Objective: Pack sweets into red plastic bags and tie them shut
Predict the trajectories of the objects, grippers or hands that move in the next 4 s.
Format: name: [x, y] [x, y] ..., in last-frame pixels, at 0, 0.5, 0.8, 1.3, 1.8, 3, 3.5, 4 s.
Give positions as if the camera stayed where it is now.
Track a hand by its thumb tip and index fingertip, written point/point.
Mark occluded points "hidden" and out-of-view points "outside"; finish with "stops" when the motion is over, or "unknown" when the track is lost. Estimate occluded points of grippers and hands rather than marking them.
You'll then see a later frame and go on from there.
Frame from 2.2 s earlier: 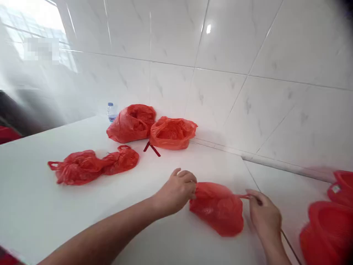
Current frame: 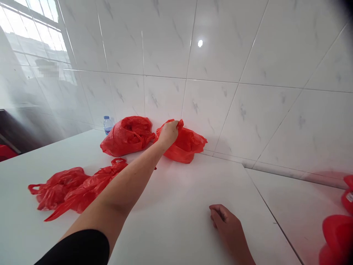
orange-red bag of spare bags: [183, 144] [183, 164] [165, 147] stops
red plastic bag: [175, 125] [183, 122] [223, 138] [219, 208] [231, 213] [224, 199] [228, 196] [215, 209]
left hand: [181, 123]/[180, 120] [176, 117]/[178, 117] [209, 171]/[215, 173] [211, 243]/[210, 236] [218, 201]/[217, 196] [189, 180]/[192, 178] [219, 209]/[230, 212] [212, 210]/[218, 203]
right hand: [213, 209]/[209, 213] [213, 211]/[209, 212] [213, 213]/[209, 213] [226, 208]/[224, 201] [238, 207]/[238, 208] [228, 212]/[234, 208] unknown

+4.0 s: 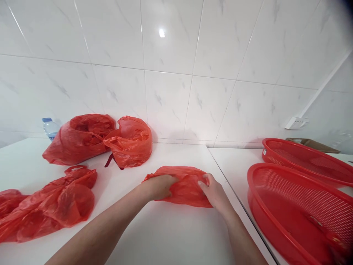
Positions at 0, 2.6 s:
red plastic bag: [182, 185] [192, 186]
left hand: [178, 187]/[182, 180] [164, 182]/[165, 178]
right hand: [201, 179]/[202, 178] [308, 204]/[306, 204]

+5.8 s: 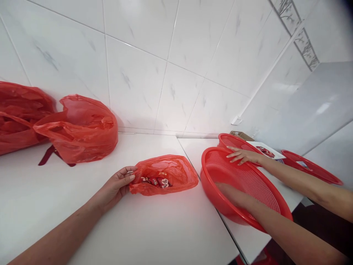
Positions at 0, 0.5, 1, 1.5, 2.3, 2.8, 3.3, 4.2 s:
red plastic bag: [164, 175] [165, 175] [165, 175] [164, 176] [157, 176] [159, 177] [160, 169] [148, 170]
handful of wrapped sweets: [157, 182] [157, 182] [157, 182] [157, 182] [153, 178] [153, 180] [149, 179] [139, 177]
handful of wrapped sweets: hidden hidden hidden [223, 162] [156, 174] [156, 176] [152, 176] [145, 177]
left hand: [136, 175]/[138, 170] [136, 175]/[138, 170] [136, 176]/[139, 170] [137, 176]/[139, 170] [133, 173]/[133, 170] [136, 178]/[133, 159] [128, 142]/[126, 144] [119, 182]/[123, 161]

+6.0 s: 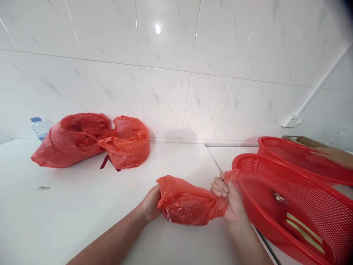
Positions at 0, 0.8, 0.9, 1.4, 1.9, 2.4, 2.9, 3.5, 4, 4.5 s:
red plastic bag: [192, 202] [183, 212] [181, 212] [187, 215] [184, 216] [187, 216] [190, 214] [201, 207] [164, 223] [51, 204]
left hand: [175, 188]/[178, 190] [168, 175]/[169, 184] [172, 177]/[173, 186] [193, 208]/[187, 183] [181, 187]/[180, 193] [185, 198]/[184, 202] [183, 200]/[184, 204] [204, 231]/[200, 227] [175, 224]/[178, 212] [82, 198]/[69, 173]
right hand: [224, 176]/[225, 180] [193, 188]/[185, 181] [185, 196]/[181, 181] [193, 184]/[191, 194] [195, 187]/[184, 186] [195, 194]/[190, 191] [200, 184]/[196, 183] [209, 182]/[206, 177] [197, 186]/[194, 184] [193, 188]/[191, 191]

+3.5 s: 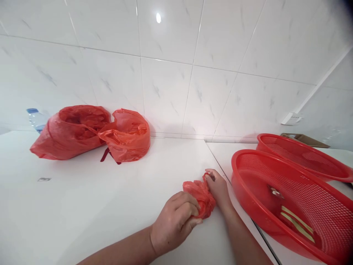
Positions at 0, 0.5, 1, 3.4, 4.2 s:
orange-red bag of spare bags: [127, 137] [127, 137] [127, 137] [151, 140] [137, 140]
red plastic bag: [201, 198] [165, 213] [50, 193] stops
left hand: [203, 221]/[199, 216] [175, 214]/[178, 203] [83, 189]/[68, 164] [153, 146]/[149, 140] [180, 166]/[177, 152]
right hand: [208, 175]/[205, 171] [196, 179]/[193, 177] [192, 181]/[190, 184] [200, 174]/[200, 165] [199, 176]/[199, 163]

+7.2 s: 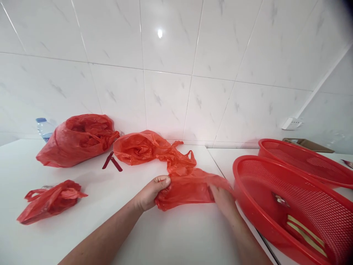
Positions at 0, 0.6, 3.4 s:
red plastic bag: [190, 190] [189, 191] [187, 199]
left hand: [171, 179]/[166, 189] [167, 172]/[167, 177] [166, 178]/[168, 184]
right hand: [208, 183]/[206, 186] [192, 197]/[191, 180] unknown

